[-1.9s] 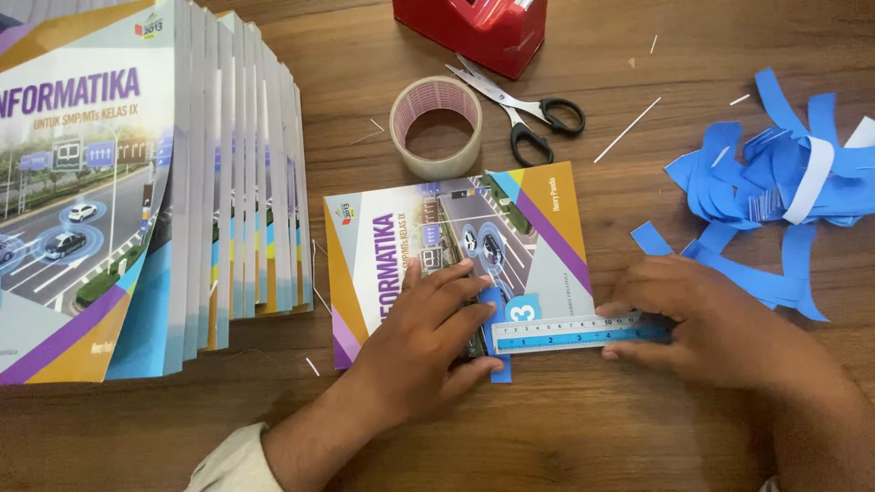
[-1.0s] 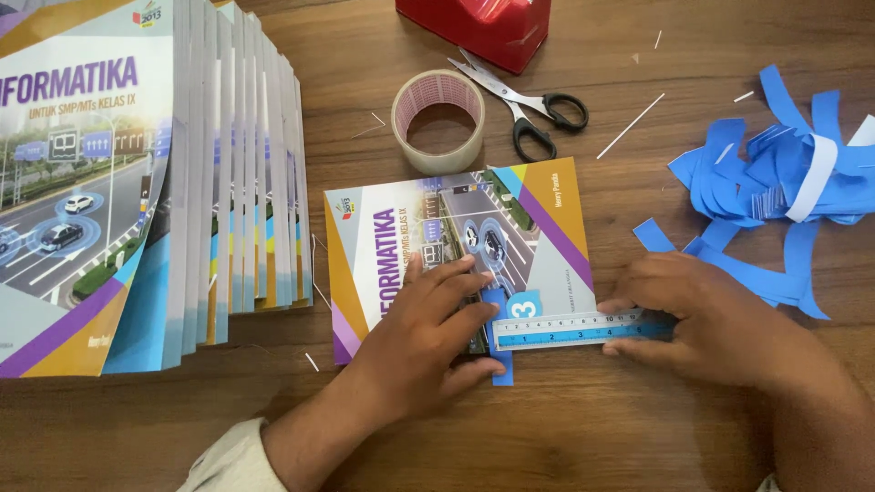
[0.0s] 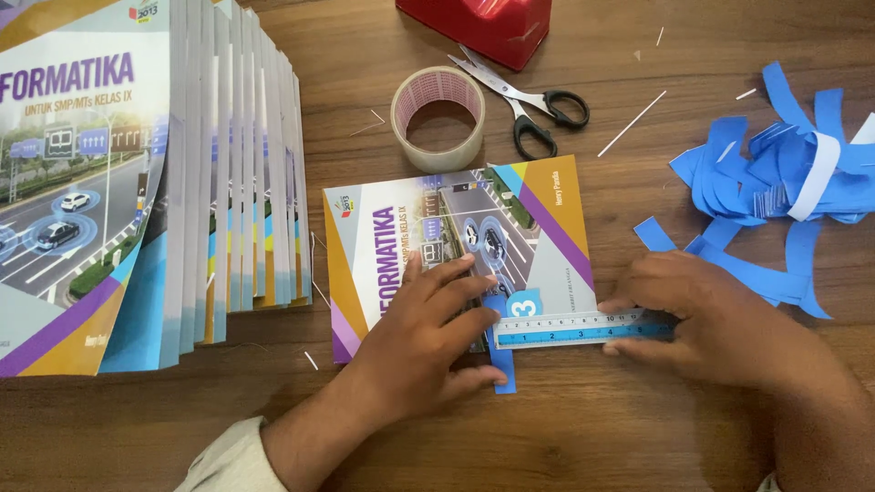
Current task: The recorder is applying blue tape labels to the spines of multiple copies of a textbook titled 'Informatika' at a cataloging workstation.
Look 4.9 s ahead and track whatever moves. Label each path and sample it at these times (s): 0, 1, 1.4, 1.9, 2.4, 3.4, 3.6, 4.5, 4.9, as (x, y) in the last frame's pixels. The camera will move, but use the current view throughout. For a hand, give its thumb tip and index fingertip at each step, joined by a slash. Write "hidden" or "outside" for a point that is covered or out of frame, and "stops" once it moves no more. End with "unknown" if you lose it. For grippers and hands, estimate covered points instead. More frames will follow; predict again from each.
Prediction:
blue and white ruler: (584, 328) (584, 329) (583, 328) (584, 329) (585, 328) (584, 328) (600, 317) (596, 283) (596, 283)
right hand: (619, 358)/(607, 317) (620, 356)/(610, 318) (621, 355)/(610, 319) (618, 355)/(606, 318) (616, 355)/(605, 315) (618, 354)/(611, 316) (634, 346)/(629, 307) outside outside

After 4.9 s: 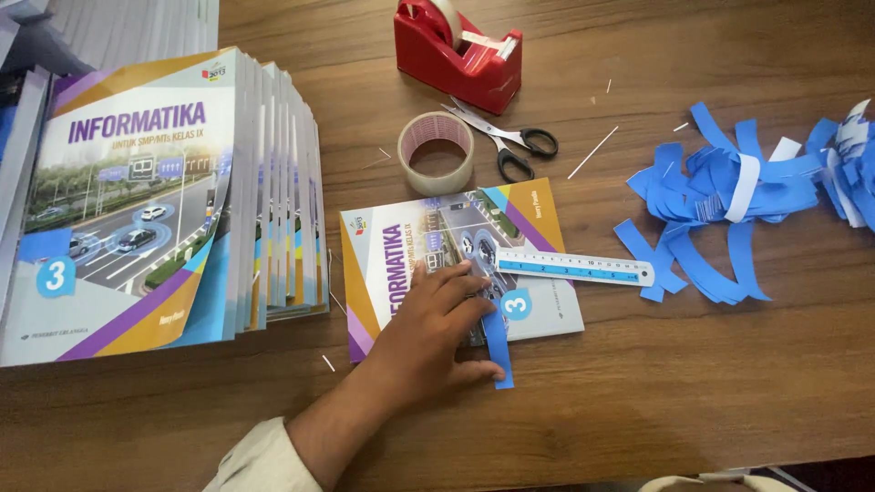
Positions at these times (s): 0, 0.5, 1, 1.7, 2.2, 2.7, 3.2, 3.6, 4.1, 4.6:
right hand: outside (506, 178)/(533, 181) (497, 49)/(512, 62) (495, 61)/(504, 75) (511, 63)/(496, 56) (516, 60)/(511, 57) (513, 58)/(513, 63) (518, 68)/(519, 51) (524, 80)/(528, 51) (542, 210)/(536, 202)

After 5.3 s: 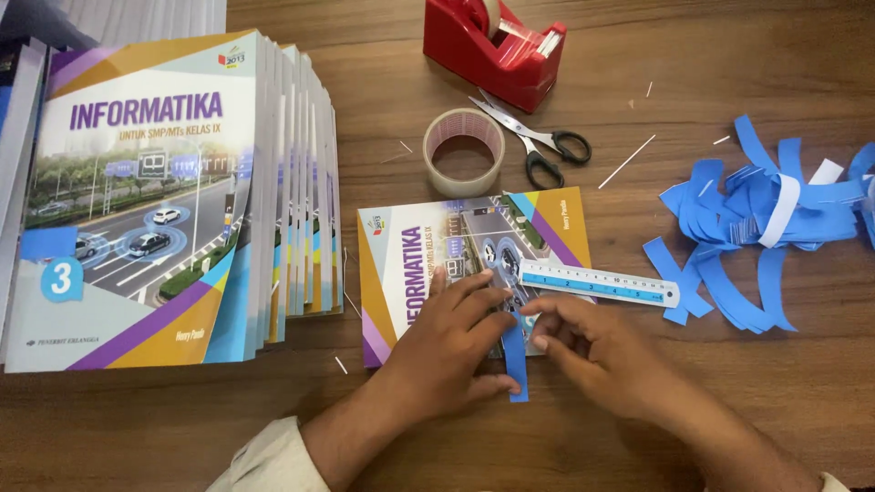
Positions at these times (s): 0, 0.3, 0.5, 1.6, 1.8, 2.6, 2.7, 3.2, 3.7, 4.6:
blue and white ruler: (599, 283) (599, 283) (599, 283) (599, 283) (599, 283) (648, 247) (660, 244) stops
wide clear tape roll: (463, 153) (463, 153) (463, 153) (463, 153) (463, 153) (463, 153) (463, 153) (489, 237) (496, 250) (506, 282)
left hand: (512, 392)/(513, 320) (513, 392)/(511, 322) (513, 392)/(512, 324) (514, 393)/(514, 323) (530, 397)/(519, 314) (412, 263)/(422, 234) (418, 264)/(425, 237) (450, 285)/(415, 216) (477, 301)/(480, 284) (497, 327)/(462, 248)
right hand: (543, 348)/(523, 316) (538, 342)/(524, 297) (540, 345)/(527, 301) (528, 344)/(539, 311) (530, 347)/(538, 316) (570, 226)/(574, 201) (506, 224)/(493, 201) (492, 288)/(506, 272) (528, 333)/(523, 274) (529, 326)/(525, 305)

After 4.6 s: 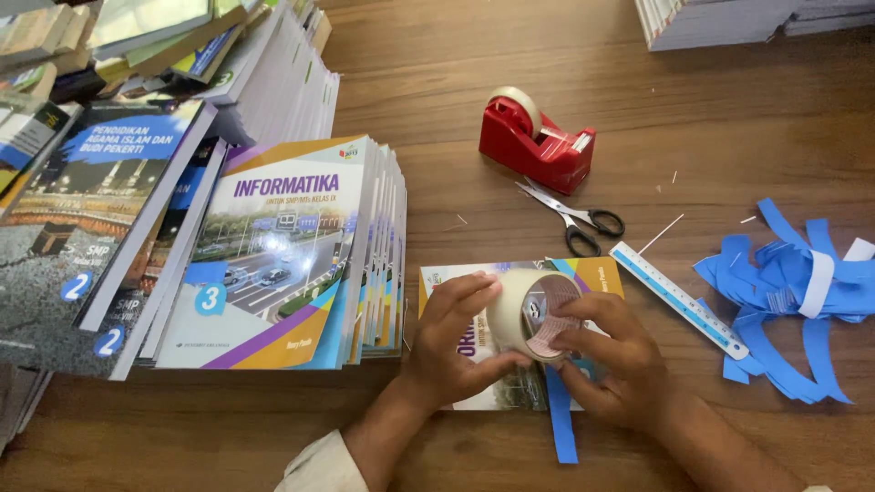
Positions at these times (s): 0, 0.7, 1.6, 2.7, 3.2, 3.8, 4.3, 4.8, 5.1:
wide clear tape roll: (535, 314) (538, 316) (543, 306) (542, 317) (549, 320) (560, 305) (560, 307) (564, 318) (568, 325)
left hand: (530, 360)/(501, 290) (534, 367)/(510, 327) (547, 383)/(505, 288) (525, 353)/(500, 269) (534, 363)/(520, 312) (523, 343)/(524, 310) (520, 341)/(516, 323) (521, 348)/(519, 338) (516, 357)/(522, 350)
right hand: (560, 366)/(555, 345) (551, 372)/(548, 344) (580, 338)/(560, 324) (564, 358)/(536, 332) (566, 374)/(543, 333) (546, 354)/(554, 333) (543, 354)/(555, 340) (546, 369)/(546, 345) (548, 376)/(550, 350)

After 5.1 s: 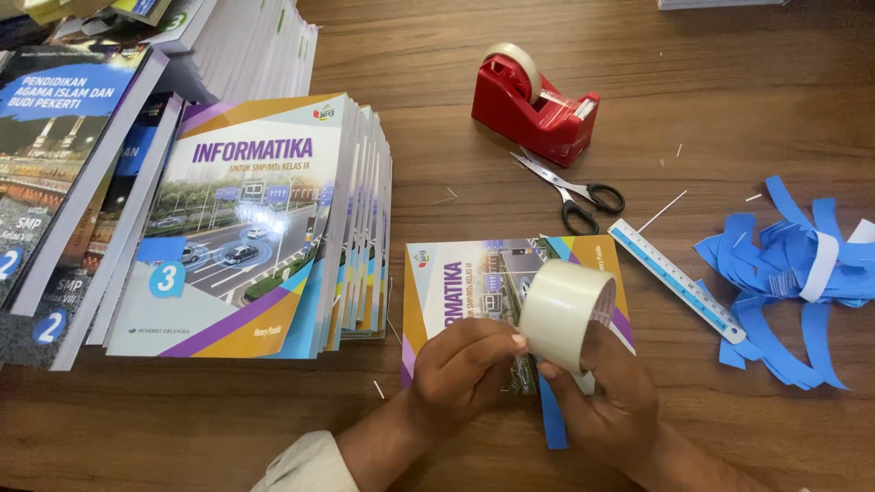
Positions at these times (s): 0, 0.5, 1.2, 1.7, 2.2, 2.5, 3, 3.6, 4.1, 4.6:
wide clear tape roll: (567, 314) (567, 310) (575, 313) (572, 299) (563, 296) (558, 296) (577, 402) outside outside outside
left hand: (512, 350)/(520, 343) (524, 343)/(524, 331) (531, 350)/(529, 346) (523, 336)/(526, 328) (524, 335)/(518, 338) (519, 345)/(521, 342) (557, 425)/(539, 444) outside outside (550, 410)/(555, 402)
right hand: (545, 369)/(548, 341) (541, 362)/(541, 327) (546, 363)/(539, 333) (541, 364)/(544, 315) (547, 348)/(543, 324) (549, 344)/(543, 319) (565, 458)/(563, 422) outside outside outside

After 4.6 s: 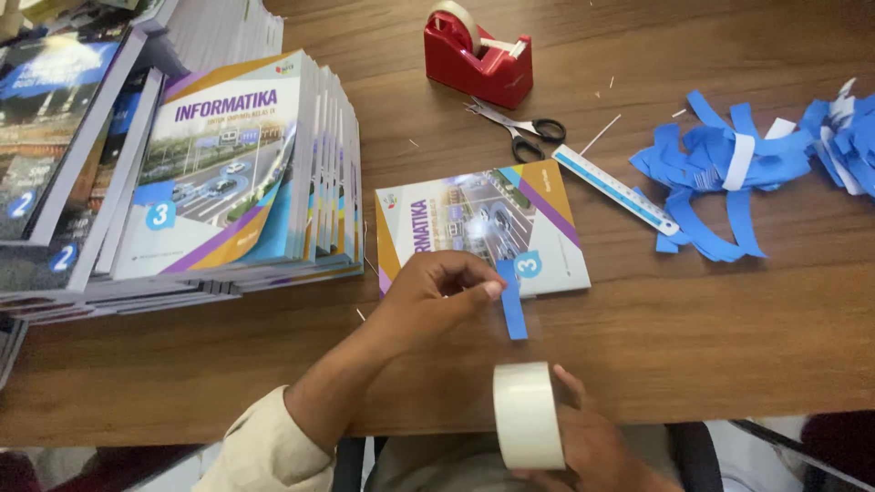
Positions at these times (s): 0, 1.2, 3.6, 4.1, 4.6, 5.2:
wide clear tape roll: (529, 415) (533, 388) (530, 345) (531, 344) (532, 390) (530, 382)
left hand: (493, 294)/(499, 290) (497, 272)/(500, 267) (495, 259)/(491, 242) (497, 257)/(492, 239) (496, 267)/(508, 256) (491, 318)/(507, 263)

